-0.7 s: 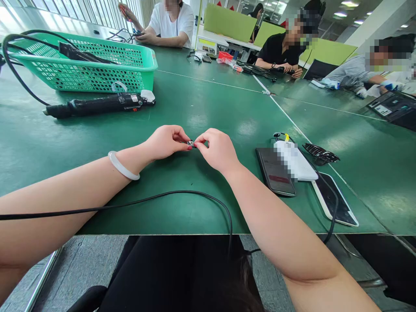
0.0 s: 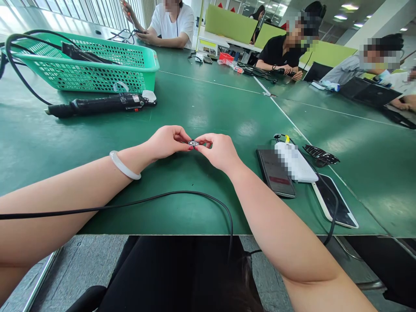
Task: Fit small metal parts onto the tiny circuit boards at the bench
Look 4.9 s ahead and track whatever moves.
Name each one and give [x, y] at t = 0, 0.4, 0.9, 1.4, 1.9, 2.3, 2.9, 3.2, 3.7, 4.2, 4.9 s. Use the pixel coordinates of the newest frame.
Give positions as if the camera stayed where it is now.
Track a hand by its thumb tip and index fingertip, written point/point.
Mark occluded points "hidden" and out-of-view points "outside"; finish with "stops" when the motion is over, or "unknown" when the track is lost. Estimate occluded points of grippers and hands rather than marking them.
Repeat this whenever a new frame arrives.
tiny circuit board with metal fittings: [193, 143] [206, 139] [207, 138] [204, 138] [191, 139] [179, 137] [153, 135] [139, 133] [120, 132] hidden hidden
left hand: [194, 150]/[189, 143] [193, 149]/[192, 137] [192, 150]/[192, 137] [193, 149]/[192, 136] [194, 139]/[201, 138] [181, 137]/[187, 133] [135, 125]/[123, 123] [124, 129]/[108, 123] [124, 120]/[115, 120] unknown
right hand: [196, 146]/[193, 144] [208, 141]/[207, 138] [209, 140]/[208, 137] [207, 140]/[206, 138] [190, 142]/[192, 142] [190, 143]/[194, 144] [202, 137]/[205, 144] [203, 137]/[206, 144] [203, 138]/[206, 146] [202, 139]/[205, 148] [208, 140]/[201, 138]

